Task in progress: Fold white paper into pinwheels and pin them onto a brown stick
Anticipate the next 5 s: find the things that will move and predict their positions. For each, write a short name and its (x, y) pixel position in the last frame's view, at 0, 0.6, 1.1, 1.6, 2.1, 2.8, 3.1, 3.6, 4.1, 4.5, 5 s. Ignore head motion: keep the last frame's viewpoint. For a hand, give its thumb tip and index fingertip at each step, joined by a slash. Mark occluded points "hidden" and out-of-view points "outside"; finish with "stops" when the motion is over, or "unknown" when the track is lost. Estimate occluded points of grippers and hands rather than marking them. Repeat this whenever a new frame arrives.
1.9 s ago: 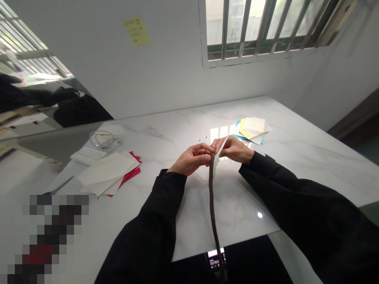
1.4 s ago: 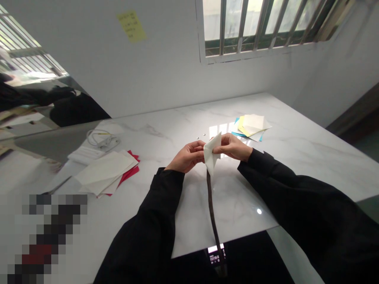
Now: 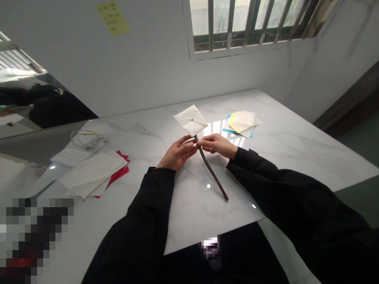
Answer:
brown stick: (210, 169) (206, 171) (205, 172) (206, 172) (208, 178) (206, 177) (206, 177) (206, 177) (203, 183) (211, 167) (214, 171)
folded white paper: (191, 120) (186, 124) (187, 123) (188, 125) (193, 129) (191, 126) (191, 127) (193, 127) (196, 130) (181, 125) (179, 131)
small metal thumbtack: (192, 120) (186, 123) (189, 124) (189, 124) (193, 128) (193, 127) (193, 127) (193, 127) (197, 130) (182, 125) (180, 131)
left hand: (195, 144)/(193, 137) (195, 143)/(192, 137) (197, 144)/(192, 141) (197, 144)/(192, 141) (200, 147)/(194, 144) (200, 147)/(194, 144) (199, 147)/(194, 143) (199, 147)/(193, 143) (201, 149)/(195, 145) (195, 143)/(189, 137) (182, 134)/(182, 133)
right hand: (197, 144)/(201, 150) (200, 134)/(205, 148) (207, 124)/(209, 144) (207, 123)/(210, 144) (208, 125)/(210, 123) (211, 122)/(213, 138) (207, 124)/(206, 141) (210, 123)/(208, 129) (211, 124)/(218, 142) (197, 144)/(198, 158) (198, 162)/(201, 168)

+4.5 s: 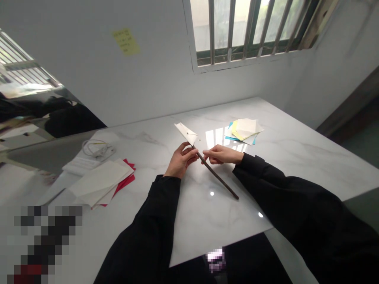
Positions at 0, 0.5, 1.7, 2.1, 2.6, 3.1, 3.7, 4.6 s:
brown stick: (216, 174) (219, 178) (222, 196) (220, 199) (216, 201) (205, 207) stops
folded white paper: (187, 133) (184, 140) (194, 146) (195, 147) (196, 145) (198, 143) (199, 141) (199, 149)
small metal thumbtack: (187, 133) (185, 139) (195, 146) (195, 147) (198, 146) (202, 142) (202, 141) (200, 149)
left hand: (199, 150)/(194, 144) (187, 142)/(187, 141) (193, 145)/(197, 144) (194, 145)/(198, 145) (195, 146)/(196, 147) (196, 161)/(195, 155) (195, 146)/(198, 144) (200, 153)/(198, 148)
right hand: (202, 152)/(203, 165) (202, 169)/(205, 175) (202, 148)/(201, 149) (202, 152)/(201, 151) (202, 152)/(203, 151) (206, 146)/(211, 145) (206, 145)/(205, 145) (205, 146)/(205, 146)

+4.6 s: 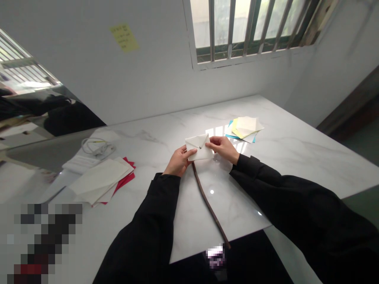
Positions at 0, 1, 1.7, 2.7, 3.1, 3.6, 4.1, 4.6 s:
folded white paper: (198, 148) (199, 150) (200, 151) (178, 140) (181, 142) (192, 144) (195, 137) (198, 138)
left hand: (200, 151)/(198, 146) (202, 150)/(200, 146) (203, 151)/(201, 147) (180, 142)/(174, 141) (179, 142)/(176, 142) (199, 153)/(182, 135) (184, 145)/(178, 137) (188, 144)/(180, 145)
right hand: (205, 144)/(205, 144) (202, 151)/(201, 150) (202, 151)/(202, 151) (206, 149)/(204, 150) (205, 142)/(203, 144) (199, 152)/(200, 133) (207, 141)/(207, 138) (210, 136)/(213, 128)

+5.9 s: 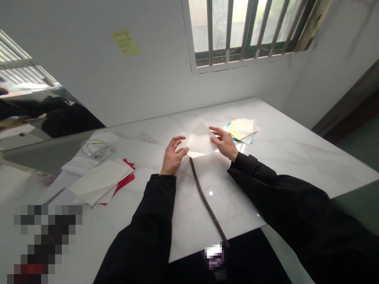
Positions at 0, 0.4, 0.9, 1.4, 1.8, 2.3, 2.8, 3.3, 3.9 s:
left hand: (190, 149)/(184, 139) (194, 147)/(193, 144) (194, 153)/(190, 136) (191, 153)/(186, 133) (186, 148)/(182, 135) (191, 149)/(187, 136) (188, 147)/(184, 135) (186, 147)/(183, 134) (184, 144)/(176, 133)

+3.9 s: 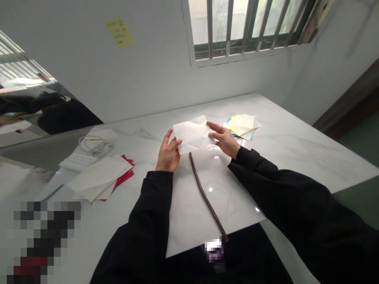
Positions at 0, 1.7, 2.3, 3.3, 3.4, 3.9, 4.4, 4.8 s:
folded white paper: (192, 135) (93, 179) stops
folded white paper: (246, 123) (246, 123) (246, 123) (197, 133) (197, 141) (187, 141) (189, 144) (191, 145)
left hand: (182, 140)/(174, 129) (136, 159)/(126, 149) (178, 144)/(182, 139) (186, 139)/(188, 133) (189, 141)/(190, 134) (182, 141)/(177, 134) (170, 132)/(177, 134) (180, 136)/(181, 133)
right hand: (208, 136)/(206, 123) (228, 124)/(228, 113) (234, 129)/(235, 125) (212, 121)/(210, 119) (209, 128)/(208, 126) (201, 139)/(201, 134) (202, 143)/(203, 141) (201, 145)/(200, 143)

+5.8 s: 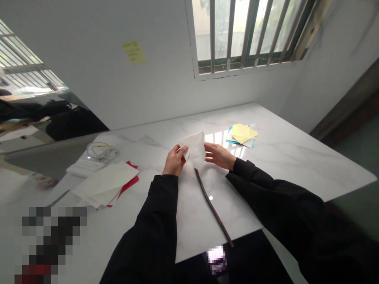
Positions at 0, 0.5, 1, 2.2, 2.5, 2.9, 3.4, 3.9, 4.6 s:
folded white paper: (194, 151) (195, 154) (195, 155) (189, 143) (186, 137) (195, 139) (197, 140) (203, 149) (202, 153)
left hand: (190, 146)/(187, 144) (193, 149)/(191, 144) (193, 149)/(191, 144) (182, 145)/(177, 144) (183, 145)/(179, 145) (192, 148)/(188, 143) (194, 149)/(188, 141) (196, 154)/(191, 143) (198, 149)/(188, 140)
right hand: (203, 144)/(201, 148) (202, 147)/(202, 149) (201, 153)/(201, 147) (205, 139)/(203, 148) (208, 137)/(204, 144) (216, 130)/(204, 144) (207, 139)/(203, 143) (215, 132)/(204, 142) (203, 147)/(203, 147)

